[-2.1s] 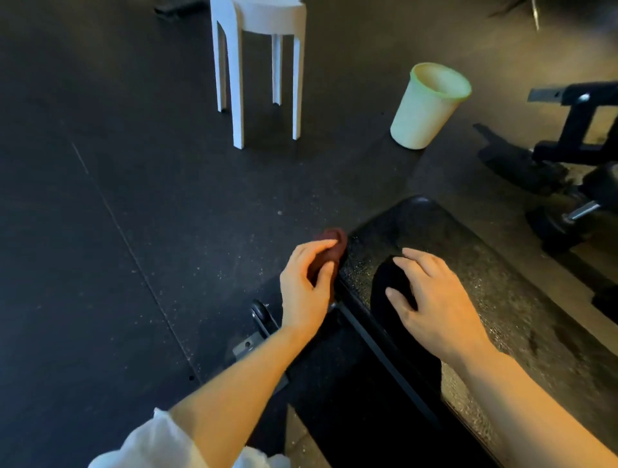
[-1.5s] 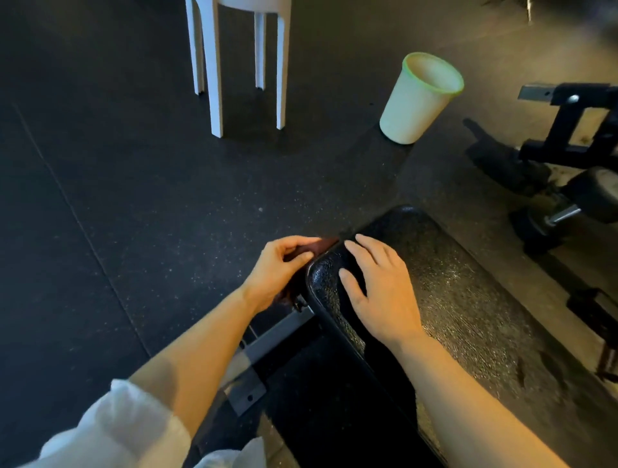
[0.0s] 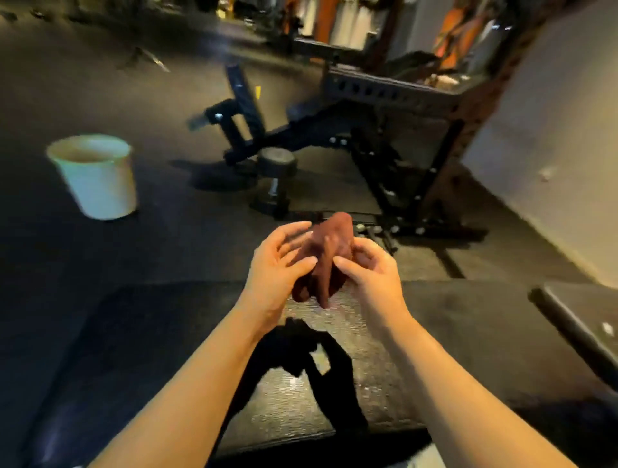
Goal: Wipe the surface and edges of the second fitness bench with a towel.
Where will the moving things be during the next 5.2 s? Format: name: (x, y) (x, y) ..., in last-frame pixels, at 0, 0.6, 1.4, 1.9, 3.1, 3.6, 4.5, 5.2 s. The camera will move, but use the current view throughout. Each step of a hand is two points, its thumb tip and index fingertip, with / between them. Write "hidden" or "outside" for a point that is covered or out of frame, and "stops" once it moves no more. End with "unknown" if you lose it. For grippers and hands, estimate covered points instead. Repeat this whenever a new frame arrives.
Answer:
reddish-brown towel: (326, 256) (577, 339) outside outside outside (605, 335) (581, 313) (567, 303)
left hand: (313, 263)/(311, 228) (559, 336)/(577, 328) outside (608, 376)/outside (615, 368)/outside (595, 343)/(598, 336) (573, 330)/(569, 314) (576, 325)/(567, 302)
right hand: (330, 264)/(333, 249) (589, 346)/(601, 326) outside outside outside (611, 341)/(605, 330) (588, 320)/(578, 305) (577, 312)/(569, 301)

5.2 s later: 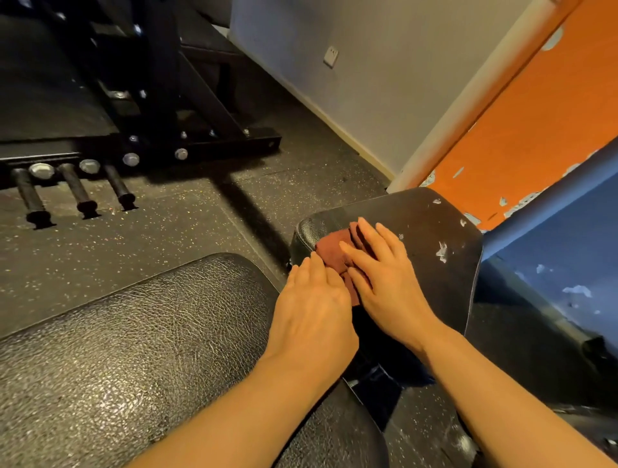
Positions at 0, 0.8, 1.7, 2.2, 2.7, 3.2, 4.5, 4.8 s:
reddish-brown towel: (338, 251) (383, 283) (318, 232) (328, 218) (314, 215) (374, 234) (403, 292) (393, 276)
left hand: (348, 302)/(334, 257) (345, 298)/(335, 240) (343, 295)/(333, 240) (342, 295)/(334, 240) (344, 287)/(336, 241) (345, 290)/(352, 268) (362, 303)/(371, 276) (359, 318)/(369, 283)
right hand: (351, 267)/(341, 244) (391, 301)/(373, 267) (327, 249)/(313, 220) (326, 233)/(319, 208) (316, 228)/(302, 208) (372, 244)/(364, 229) (407, 310)/(393, 282) (395, 291)/(387, 262)

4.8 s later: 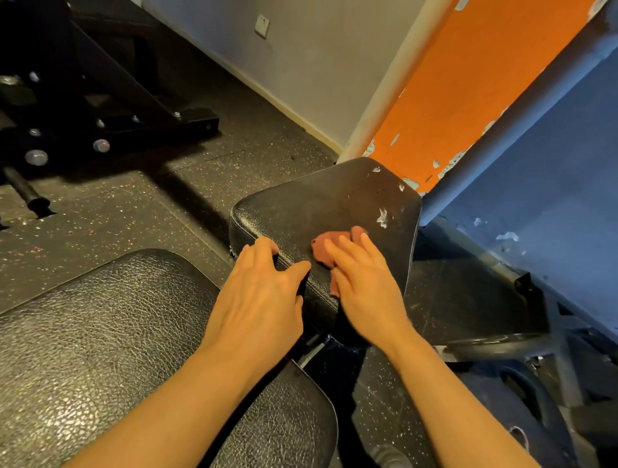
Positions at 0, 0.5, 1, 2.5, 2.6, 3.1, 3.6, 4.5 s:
reddish-brown towel: (333, 248) (331, 229) (304, 228) (390, 212) (363, 206) (383, 209) (396, 200) (385, 210)
left hand: (301, 294)/(308, 258) (299, 298)/(300, 252) (287, 299)/(290, 262) (335, 224)/(327, 210) stops
right hand: (336, 262)/(326, 235) (335, 238)/(322, 222) (297, 244)/(290, 224) (386, 218)/(374, 217) (356, 221)/(344, 220) (372, 218)/(366, 227) (390, 205)/(406, 175) (370, 206)/(371, 198)

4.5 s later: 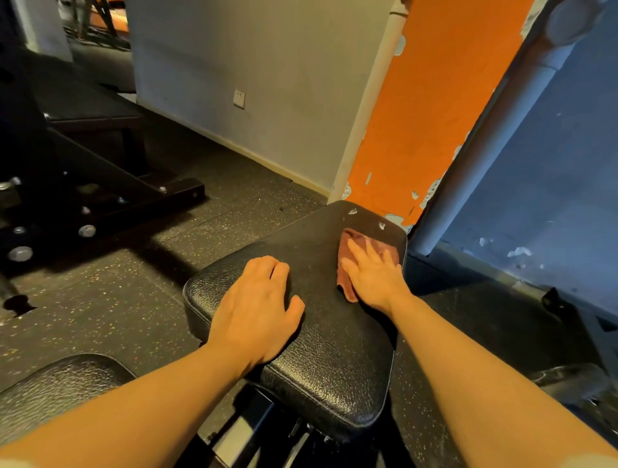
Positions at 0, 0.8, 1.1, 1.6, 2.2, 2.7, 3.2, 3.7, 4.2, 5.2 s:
reddish-brown towel: (362, 254) (277, 236) (306, 237) (353, 244) (366, 234) (372, 227) (344, 213) (347, 209) (359, 216) (381, 224)
left hand: (302, 285)/(292, 266) (289, 290)/(272, 266) (291, 289)/(272, 265) (309, 292)/(300, 255) (333, 259)/(328, 236) (337, 266)/(332, 236) stops
right hand: (343, 254)/(347, 243) (267, 250)/(259, 229) (289, 245)/(289, 225) (331, 250)/(336, 230) (345, 240)/(345, 225) (355, 228)/(357, 213) (330, 213)/(331, 199) (334, 210)/(336, 198) (350, 215)/(351, 205) (377, 229)/(377, 218)

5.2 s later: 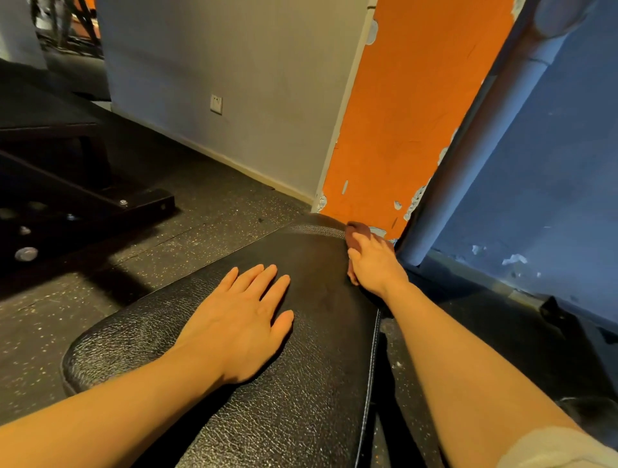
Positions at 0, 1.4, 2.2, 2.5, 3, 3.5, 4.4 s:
reddish-brown towel: (357, 241) (351, 228) (298, 216) (359, 230) (355, 248) (337, 254) (313, 281)
left hand: (292, 313)/(294, 262) (291, 311)/(293, 261) (291, 312)/(293, 260) (291, 312)/(293, 260) (293, 311)/(294, 261) (298, 302)/(290, 243) (298, 299)/(265, 245)
right hand: (353, 247)/(353, 234) (334, 237)/(332, 227) (282, 229)/(278, 218) (344, 241)/(343, 229) (327, 256)/(324, 260) (338, 258)/(343, 226) (362, 256)/(362, 239)

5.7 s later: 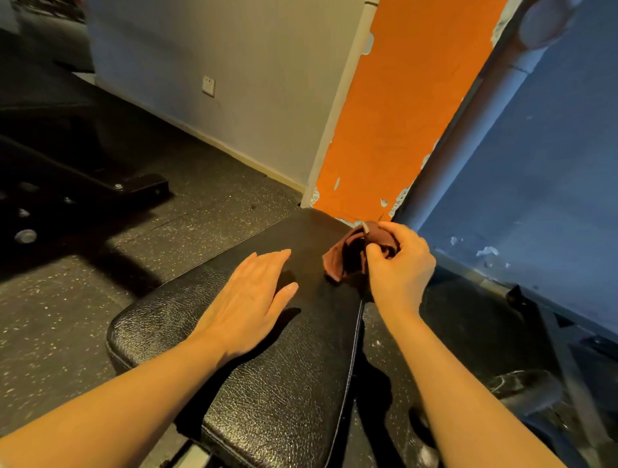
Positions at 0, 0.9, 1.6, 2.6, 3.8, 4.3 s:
reddish-brown towel: (353, 254) (316, 252) (280, 216) (300, 243) (311, 300) (177, 289)
left hand: (295, 286)/(292, 249) (298, 296)/(289, 262) (297, 302)/(295, 260) (300, 297)/(291, 263) (199, 401)/(169, 355) (156, 411)/(155, 325)
right hand: (376, 245)/(373, 222) (300, 258)/(312, 239) (274, 219)/(282, 208) (295, 251)/(297, 234) (302, 314)/(307, 288) (162, 311)/(170, 278)

